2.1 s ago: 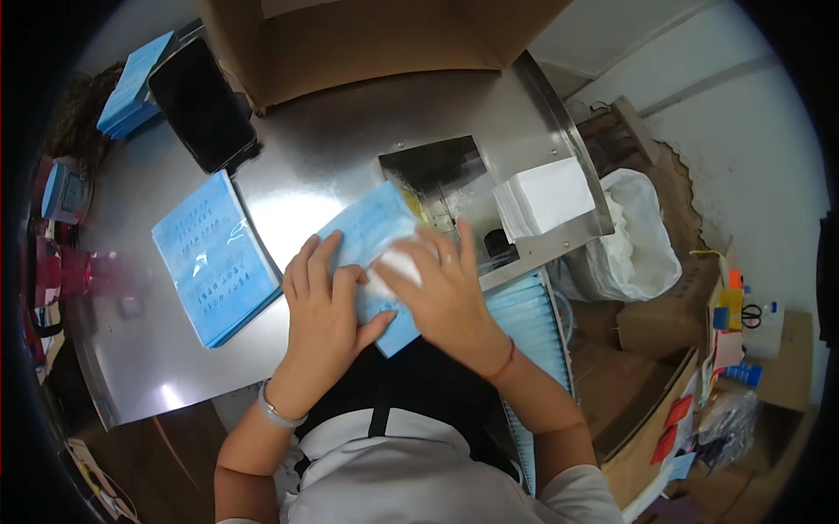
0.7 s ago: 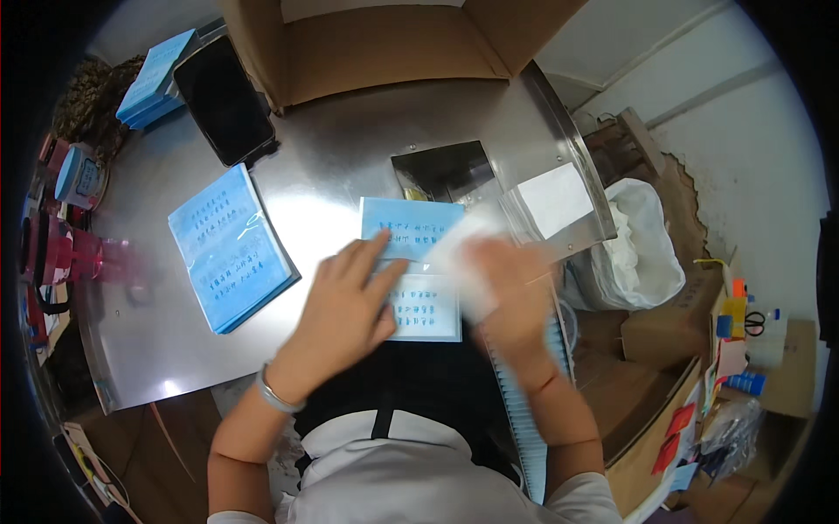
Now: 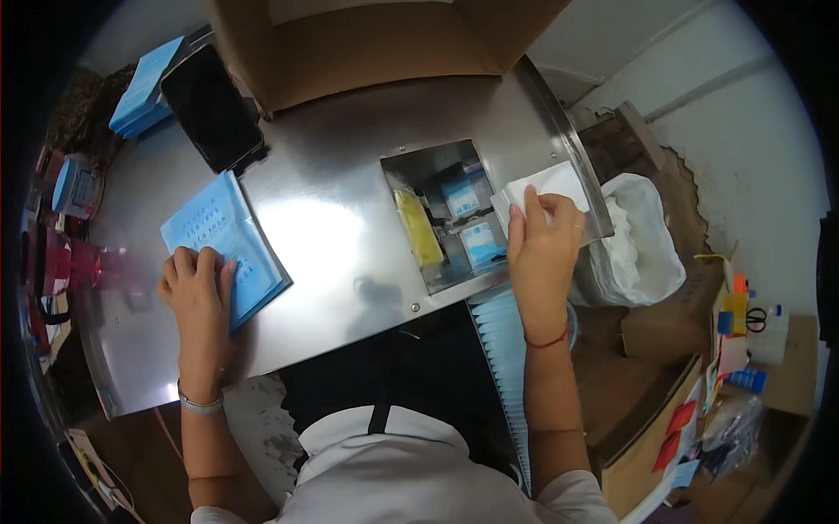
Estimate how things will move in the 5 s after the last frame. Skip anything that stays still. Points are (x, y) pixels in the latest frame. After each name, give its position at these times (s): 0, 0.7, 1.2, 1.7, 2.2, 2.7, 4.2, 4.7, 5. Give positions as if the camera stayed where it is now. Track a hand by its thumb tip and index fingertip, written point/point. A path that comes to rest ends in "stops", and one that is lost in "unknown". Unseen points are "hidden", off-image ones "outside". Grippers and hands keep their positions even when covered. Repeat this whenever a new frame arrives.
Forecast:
blue printed plastic pouch: (220, 249) (398, 279) (377, 269) (376, 263) (402, 264) (474, 215) hidden hidden hidden
blue printed plastic pouch: hidden (223, 254) (223, 254) (223, 254) (223, 254) (221, 250) (393, 262) (385, 263) (402, 277)
folded white tissue: (549, 193) (550, 202) (388, 272) hidden hidden hidden hidden hidden hidden
folded white tissue: hidden hidden (549, 211) (548, 208) (407, 284) hidden hidden hidden hidden
folded white tissue: hidden hidden hidden hidden (544, 213) (543, 210) (396, 257) (383, 294) (398, 299)
folded white tissue: hidden hidden hidden hidden hidden hidden (540, 215) (535, 217) (399, 315)
left hand: (227, 265)/(213, 258) (407, 318)/(397, 285) (382, 313)/(378, 295) (404, 289)/(387, 248) (370, 286)/(395, 242) (224, 281)/(203, 265) (381, 310)/(374, 292) (400, 302)/(383, 267) (371, 305)/(387, 245)
right hand: (524, 210)/(529, 191) (548, 226)/(545, 196) (399, 282)/(385, 259) (531, 225)/(534, 204) (404, 308)/(385, 289) (514, 227)/(524, 211) (462, 265)/(456, 243) (541, 240)/(536, 206) (396, 332)/(381, 309)

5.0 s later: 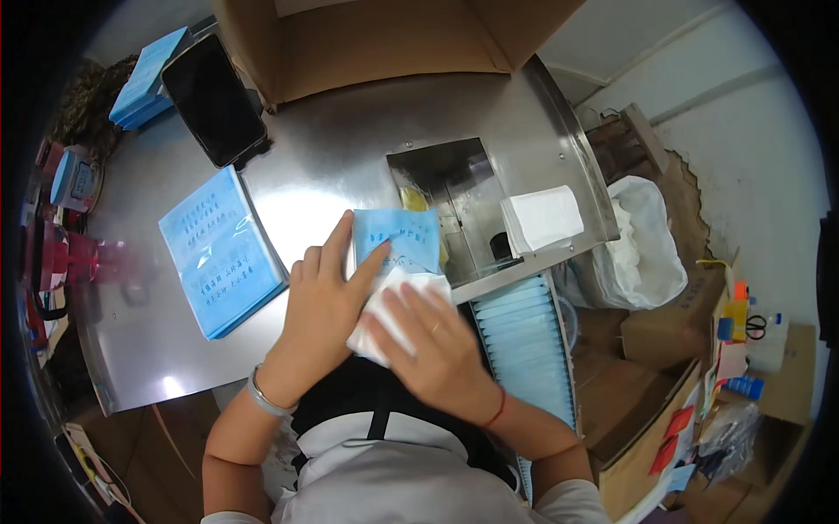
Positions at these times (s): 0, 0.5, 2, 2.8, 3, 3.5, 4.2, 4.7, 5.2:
blue printed plastic pouch: (220, 250) (220, 250) (382, 260) (395, 266) (411, 272) (450, 222) (450, 222) hidden hidden
blue printed plastic pouch: hidden hidden (214, 250) (214, 250) (214, 250) (219, 243) (394, 258) (377, 248) (393, 255)
folded white tissue: (396, 298) (422, 307) hidden hidden hidden hidden hidden hidden hidden
folded white tissue: (397, 314) (497, 244) hidden hidden hidden hidden hidden hidden hidden
folded white tissue: hidden hidden (388, 252) (386, 303) hidden hidden hidden hidden hidden
folded white tissue: hidden hidden (541, 213) (543, 207) (391, 319) hidden hidden hidden hidden
folded white tissue: hidden hidden hidden hidden (551, 216) (547, 213) (373, 318) hidden hidden
folded white tissue: hidden hidden hidden hidden hidden hidden (550, 225) (546, 217) (378, 319)
left hand: (368, 303)/(385, 241) (374, 322)/(384, 270) (358, 300)/(353, 270) (390, 307)/(374, 264) (372, 305)/(386, 249) (257, 278)/(226, 252) (353, 307)/(354, 262) (409, 287)/(392, 244) (357, 306)/(375, 251)
right hand: (394, 331)/(378, 307) (472, 282)/(469, 235) (394, 280)/(379, 254) (544, 233)/(546, 202) (432, 314)/(410, 289) (508, 215)/(513, 202) (384, 342)/(362, 315) (520, 223)/(528, 210) (421, 306)/(410, 280)

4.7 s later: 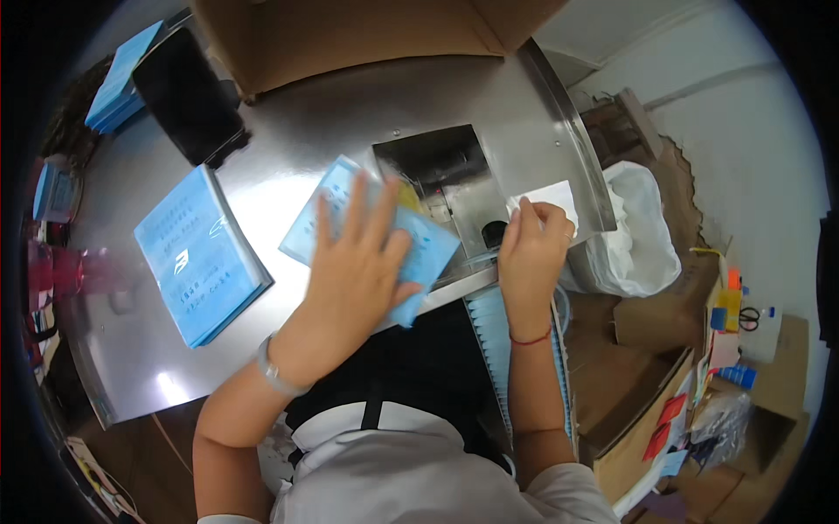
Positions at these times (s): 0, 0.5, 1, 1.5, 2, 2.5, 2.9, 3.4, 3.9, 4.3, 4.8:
blue printed plastic pouch: (370, 242) (387, 250) (442, 212) hidden hidden hidden hidden hidden hidden hidden hidden
blue printed plastic pouch: (198, 253) (198, 253) (198, 253) (373, 262) (313, 226) (357, 234) stops
folded white tissue: (545, 210) (372, 321) hidden hidden hidden hidden hidden hidden hidden hidden hidden
folded white tissue: hidden (549, 216) (549, 216) (531, 198) hidden hidden hidden hidden hidden hidden hidden
long block of white tissues: hidden hidden hidden hidden hidden hidden hidden hidden (598, 89) (593, 201) (579, 214)
left hand: (403, 282)/(385, 238) (350, 302)/(367, 246) (220, 272)/(189, 243) (339, 288)/(341, 263) (288, 242)/(276, 206) (367, 67)/outside unknown
right hand: (518, 214)/(526, 201) (416, 304)/(404, 278) (494, 202)/(495, 196) (514, 213)/(515, 209) (297, 225)/(308, 211) (498, 29)/(479, 22) outside outside (594, 213)/(669, 228) (603, 296)/(611, 279) (597, 284)/(623, 278)

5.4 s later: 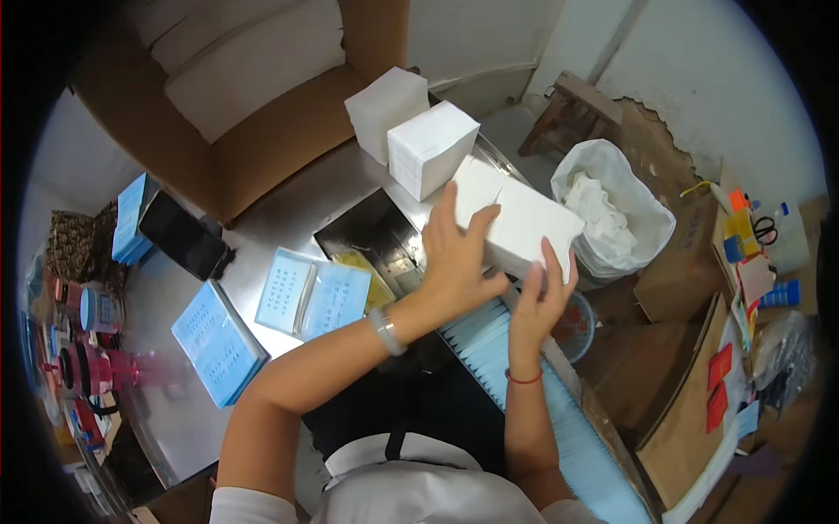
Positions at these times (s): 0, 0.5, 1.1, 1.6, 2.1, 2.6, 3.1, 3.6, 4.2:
blue printed plastic pouch: (312, 297) (312, 297) (319, 296) (344, 312) (354, 318) (370, 275) (370, 275) hidden hidden
blue printed plastic pouch: (216, 342) (216, 342) (216, 342) (216, 342) (216, 342) (217, 340) (266, 324) (337, 319) (341, 323)
long block of white tissues: (511, 220) (496, 242) (443, 241) stops
stack of white tissues: hidden (446, 172) (426, 177) stops
folded white tissue: hidden hidden (481, 208) (484, 207) (354, 357) hidden hidden hidden hidden
folded white tissue: hidden hidden hidden hidden (474, 216) (469, 215) (496, 216) (346, 311) hidden
left hand: (491, 259)/(480, 209) (434, 194)/(400, 186) (344, 316)/(315, 295) (340, 339)/(328, 314) (342, 352)/(333, 307) (238, 355)/(221, 328) (285, 341)/(269, 340) (346, 353)/(330, 333) (368, 331)/(340, 306)
right hand: (524, 265)/(548, 241) (485, 271)/(518, 232) (469, 236)/(469, 214) (467, 232)/(468, 212) (363, 361)/(341, 346) (440, 241)/(442, 228) (479, 237)/(475, 214) (357, 329)/(336, 312) (471, 246)/(467, 224)

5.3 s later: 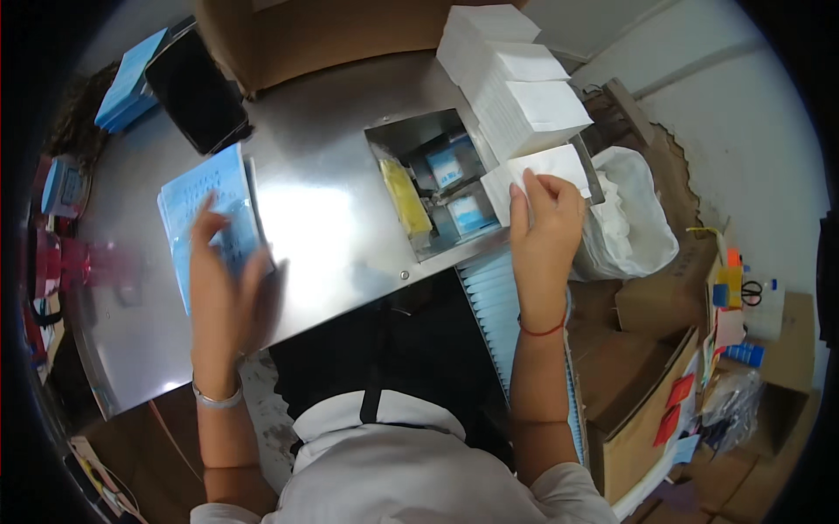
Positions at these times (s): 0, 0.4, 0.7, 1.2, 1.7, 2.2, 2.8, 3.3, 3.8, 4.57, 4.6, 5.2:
blue printed plastic pouch: (214, 227) (308, 227) (377, 234) (372, 230) (389, 244) (432, 192) (470, 207) hidden hidden hidden hidden hidden
blue printed plastic pouch: hidden (212, 226) (212, 226) (212, 226) (212, 226) (212, 226) (388, 236) (387, 242) (365, 238) (385, 233) (389, 235) (420, 186)
folded white tissue: (551, 176) (555, 178) (371, 304) (358, 204) (400, 278) hidden hidden hidden hidden hidden hidden hidden
folded white tissue: hidden hidden (547, 183) (544, 179) (478, 209) hidden hidden hidden hidden hidden hidden hidden
folded white tissue: hidden hidden hidden hidden (544, 183) (544, 183) (548, 183) (544, 183) (380, 235) (398, 266) (402, 268) hidden
left hand: (260, 254)/(228, 207) (325, 254)/(297, 244) (357, 288)/(359, 237) (366, 278)/(374, 233) (364, 281)/(372, 241) (329, 272)/(314, 238) (393, 272)/(381, 255) (383, 279)/(376, 247) (367, 277)/(373, 255) (391, 275)/(377, 238) (391, 278)/(380, 240) (367, 287)/(354, 238)
right hand: (521, 190)/(527, 173) (542, 200)/(543, 170) (403, 293)/(388, 262) (525, 201)/(533, 181) (486, 240)/(481, 208) (460, 179)/(458, 172) (532, 206)/(538, 178) (532, 205)/(531, 175) (444, 228)/(426, 205) (536, 198)/(536, 179) (538, 199)/(537, 179) (445, 188)/(444, 172)

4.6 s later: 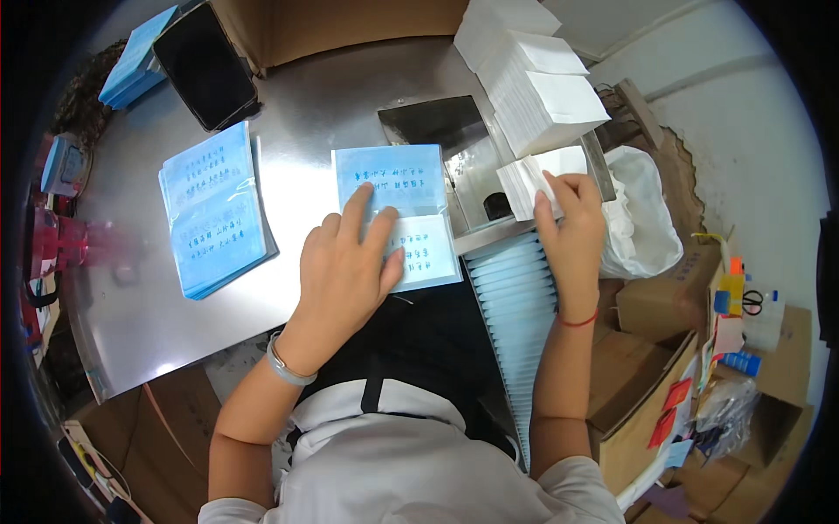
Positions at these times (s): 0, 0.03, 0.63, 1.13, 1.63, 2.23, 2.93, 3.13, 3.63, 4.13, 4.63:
blue printed plastic pouch: (395, 217) (399, 220) (431, 172) (476, 176) hidden hidden hidden hidden hidden hidden hidden
blue printed plastic pouch: (214, 207) (214, 207) (214, 207) (383, 219) (379, 209) (413, 229) (475, 177) (475, 177) hidden hidden hidden
blue printed plastic pouch: hidden hidden hidden (214, 205) (214, 205) (214, 205) (205, 202) (350, 211) (387, 222) (385, 228) (383, 219)
folded white tissue: hidden hidden (559, 183) (551, 183) (385, 226) (415, 266) hidden hidden hidden hidden hidden
folded white tissue: hidden hidden hidden hidden (553, 182) (509, 198) hidden hidden hidden hidden hidden
folded white tissue: hidden hidden hidden hidden hidden hidden (547, 178) (543, 180) (546, 172) (474, 216) (363, 184)
left hand: (399, 261)/(387, 222) (398, 263)/(389, 223) (375, 271)/(365, 220) (386, 259)/(375, 237) (375, 272)/(379, 243) (382, 263)/(386, 221) (215, 221)/(200, 209) (354, 234)/(334, 218) (388, 252)/(380, 232) (353, 264)/(366, 224) (363, 261)/(367, 223)
right hand: (549, 190)/(550, 171) (550, 191)/(550, 171) (457, 175)/(456, 159) (542, 194)/(547, 173) (427, 218)/(413, 196) (513, 221)/(504, 194) (516, 182)/(528, 168) (525, 190)/(533, 171) (529, 182)/(533, 169) (482, 247)/(464, 218) (523, 192)/(523, 169)

